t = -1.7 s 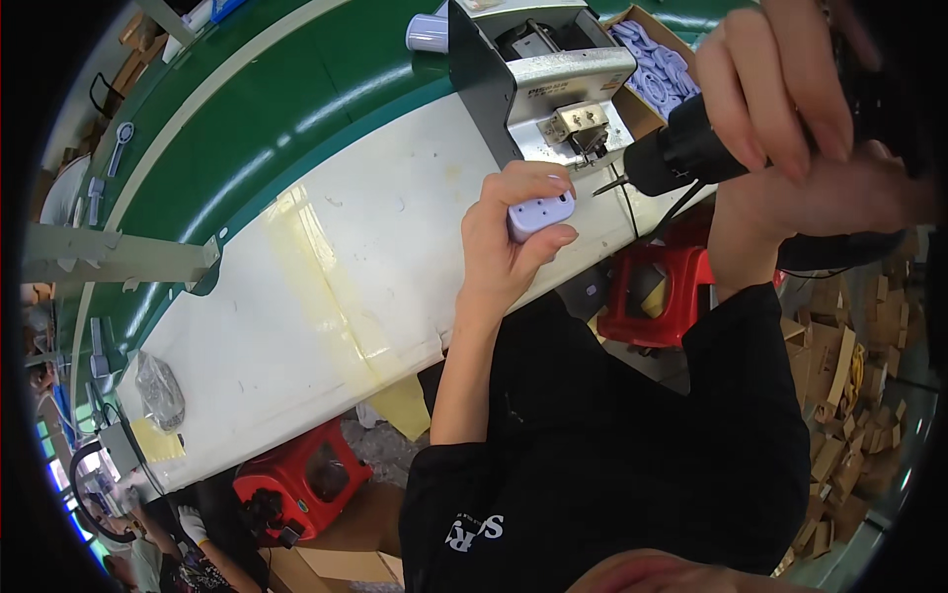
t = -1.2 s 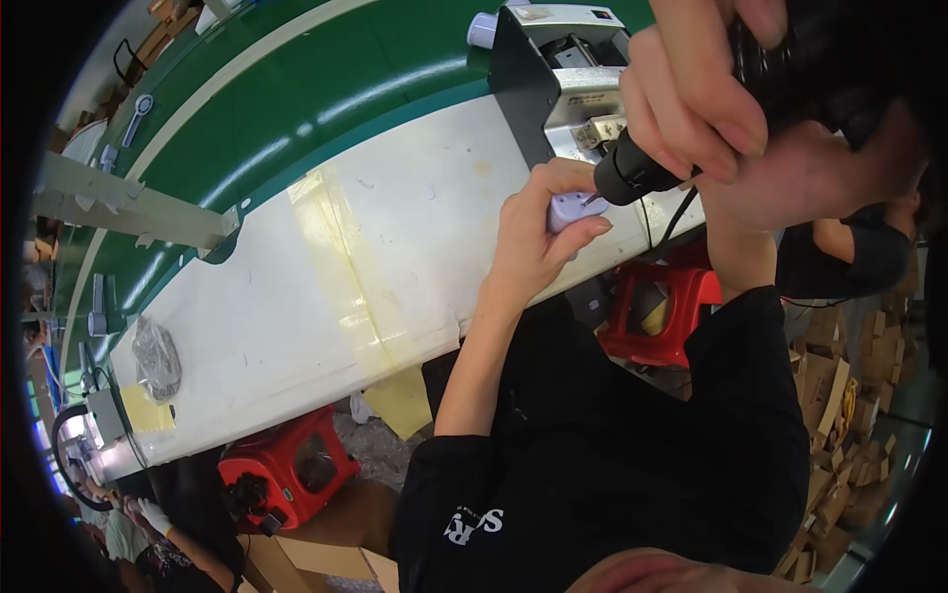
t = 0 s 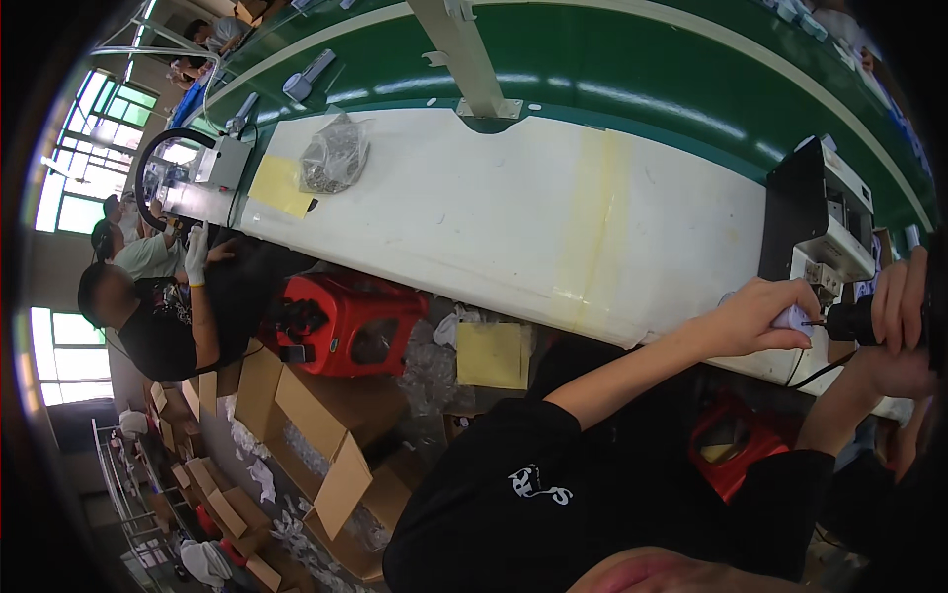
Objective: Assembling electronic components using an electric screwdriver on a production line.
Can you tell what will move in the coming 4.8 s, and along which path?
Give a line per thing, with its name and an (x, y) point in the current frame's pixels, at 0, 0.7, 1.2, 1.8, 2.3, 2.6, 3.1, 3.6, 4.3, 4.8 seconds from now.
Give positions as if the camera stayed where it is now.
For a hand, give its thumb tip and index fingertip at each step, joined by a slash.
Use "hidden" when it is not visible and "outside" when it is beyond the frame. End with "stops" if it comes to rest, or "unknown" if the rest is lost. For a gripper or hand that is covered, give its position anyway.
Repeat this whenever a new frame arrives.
black electric screwdriver: (896, 320) (885, 325) (881, 401) (862, 366) (862, 343) (867, 338) (878, 345) (877, 339) (876, 315) (877, 343)
lavender handheld fan body: (789, 319) (790, 323) (790, 320) (714, 60) stops
left hand: (803, 354)/(808, 316) (807, 348)/(807, 312) (777, 333)/(782, 299) (741, 105)/(731, 78) (878, 308)/(927, 266) (703, 331)/(845, 240) (467, 325)/(535, 268) (433, 267)/(439, 215) unknown

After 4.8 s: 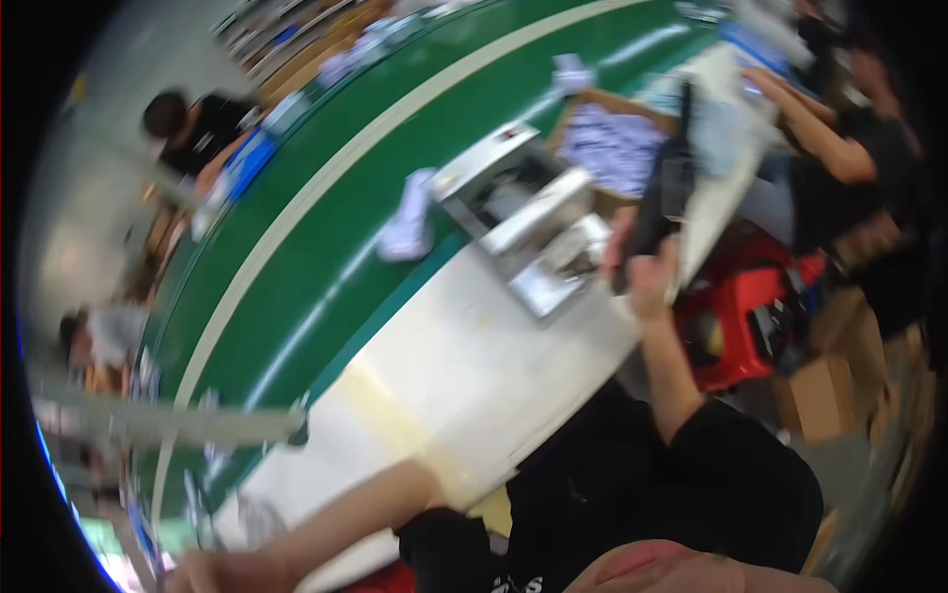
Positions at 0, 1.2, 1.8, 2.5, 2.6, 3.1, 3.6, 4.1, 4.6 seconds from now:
black electric screwdriver: (662, 193) (774, 203) (600, 135) (702, 111) (727, 139) (642, 449) (637, 471) (622, 156) (673, 176)
lavender handheld fan body: hidden hidden (250, 308) (504, 367) (528, 374) (531, 391) (549, 384) (530, 369) (527, 357)
small lavender end cap: hidden hidden hidden (642, 174) (620, 227) (561, 347) (553, 371) (524, 349) (525, 341)
right hand: (635, 256)/(617, 217) (739, 219)/(730, 217) (627, 182)/(626, 157) (647, 176)/(666, 160) (632, 230)/(666, 209) (601, 362)/(618, 358) (600, 393)/(617, 374) (683, 150)/(583, 165) (803, 157)/(629, 186)

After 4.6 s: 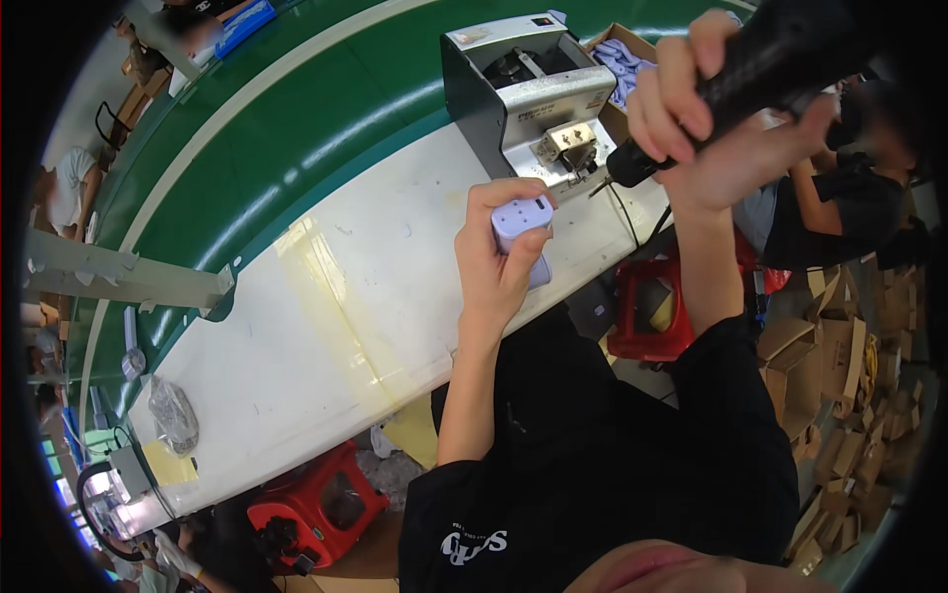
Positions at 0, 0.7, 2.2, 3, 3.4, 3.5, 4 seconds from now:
black electric screwdriver: (748, 77) (638, 48) (692, 61) (694, 68) (640, 68) (632, 69) (723, 72)
small lavender end cap: (521, 215) (534, 216) (534, 232) stops
left hand: (546, 229)/(528, 191) (560, 228)/(534, 196) (561, 249)/(536, 201) (564, 242)/(536, 204) stops
right hand: (853, 118)/(712, 64) (823, 37)/outside (773, 98)/(689, 69) (804, 76)/(664, 48) (743, 81)/(643, 66) (721, 53)/(622, 60) (839, 71)/(676, 45)

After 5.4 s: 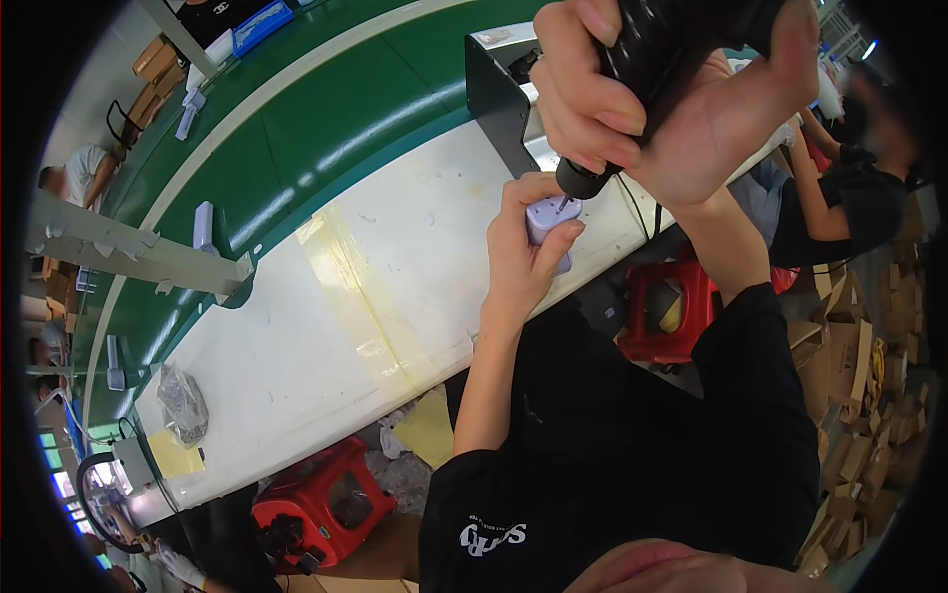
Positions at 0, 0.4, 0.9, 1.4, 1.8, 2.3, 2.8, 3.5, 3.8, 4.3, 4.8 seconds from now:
black electric screwdriver: (659, 52) (647, 56) (646, 58) (650, 35) outside outside (666, 55) (664, 69) (711, 55) (654, 108) (582, 152)
lavender handheld fan body: (552, 224) (551, 226) (551, 228) (551, 237) (555, 236) (557, 236) (416, 59) (440, 43) stops
lavender handheld fan body: (204, 230) (204, 230) (204, 230) (204, 230) (204, 230) (204, 230) (204, 230) (286, 169) (373, 157) (564, 229) (546, 250)
small lavender end cap: (552, 212) (551, 215) (551, 217) (550, 227) (543, 227) (533, 231) (381, 37) hidden hidden hidden hidden
small lavender end cap: hidden hidden hidden hidden hidden hidden hidden hidden hidden (620, 230) (598, 250)
left hand: (581, 224)/(554, 191) (580, 226)/(553, 193) (582, 227)/(552, 193) (575, 234)/(549, 206) (567, 227)/(539, 198) (557, 237)/(529, 206) (402, 41)/(381, 29) (295, 156)/(264, 136) (384, 159)/(349, 123) (592, 253)/(570, 195) (591, 288)/(546, 203)
right hand: (834, 34)/(631, 24) (827, 25)/(595, 41) (806, 30)/(632, 31) unknown

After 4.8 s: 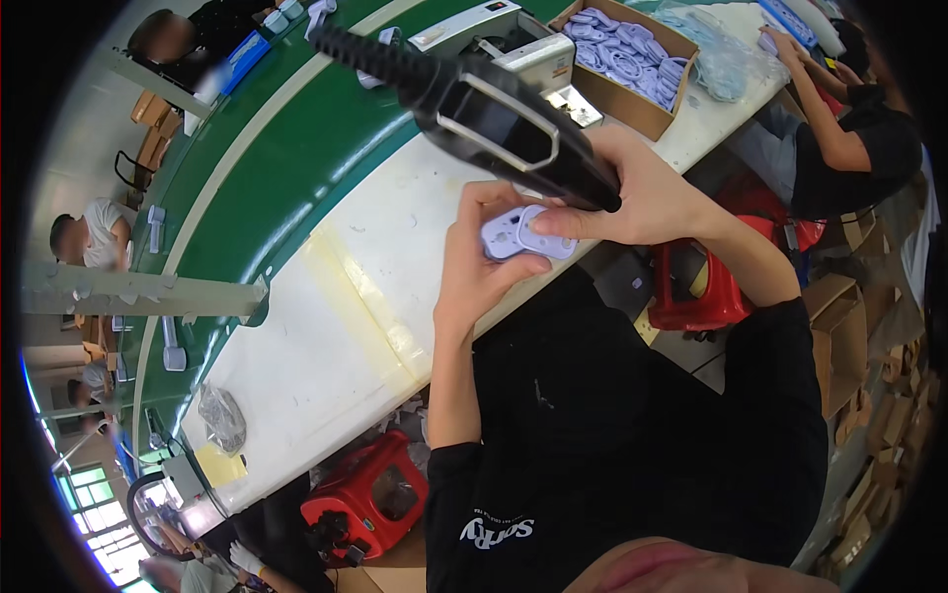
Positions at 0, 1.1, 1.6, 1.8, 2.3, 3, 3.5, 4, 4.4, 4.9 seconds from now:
black electric screwdriver: (511, 133) (588, 45) (647, 19) (659, 7) (540, 21) (564, 28) (574, 32) (594, 29) (599, 30) (577, 28)
lavender handheld fan body: (508, 237) (526, 202) (511, 201) (518, 201) (528, 209) stops
small lavender end cap: (547, 233) (522, 200) (518, 193) (528, 189) (541, 201) stops
left hand: (561, 270)/(506, 189) (546, 218)/(525, 173) (542, 203)/(521, 169) (553, 202)/(529, 171) (569, 213)/(538, 176) (570, 215)/(537, 177) (570, 219)/(534, 175) (571, 227)/(538, 179) stops
right hand: (545, 240)/(549, 201) (691, 14)/(572, 23) outside/(589, 2) unknown

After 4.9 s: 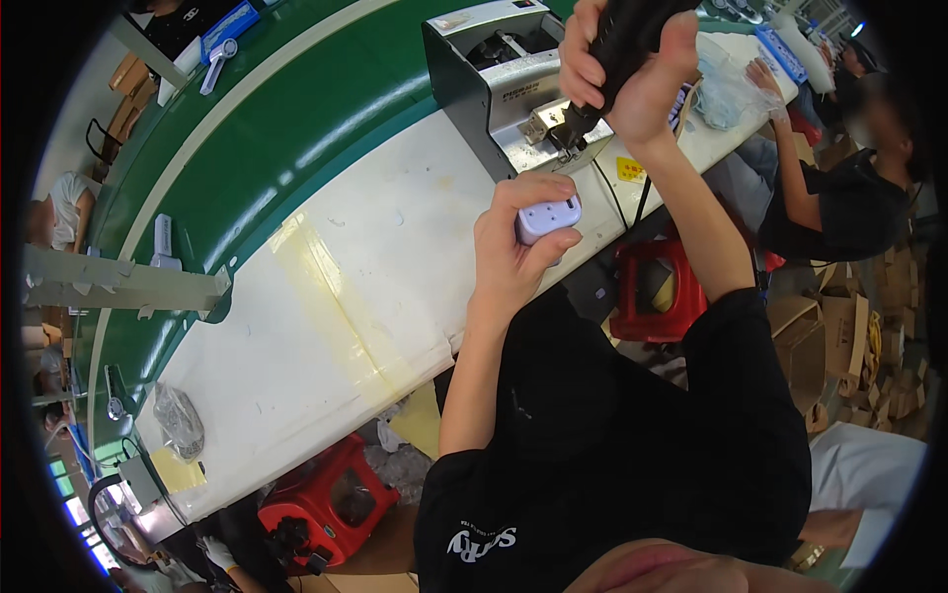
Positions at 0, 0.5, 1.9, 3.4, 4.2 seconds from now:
black electric screwdriver: (622, 44) (699, 52) (711, 75) (765, 54) (649, 37)
lavender handheld fan body: (548, 221) (547, 219) (547, 223) (376, 116) (391, 55)
lavender handheld fan body: (163, 246) (163, 246) (163, 246) (163, 246) (233, 168)
small lavender end cap: (548, 215) (547, 213) (547, 218) (385, 89) hidden
left hand: (585, 238)/(555, 193) (587, 235)/(555, 191) (588, 239)/(554, 196) (428, 97)/(395, 71) (244, 147)/(222, 142)
right hand: (688, 5)/(583, 30) (805, 52)/(647, 53) unknown

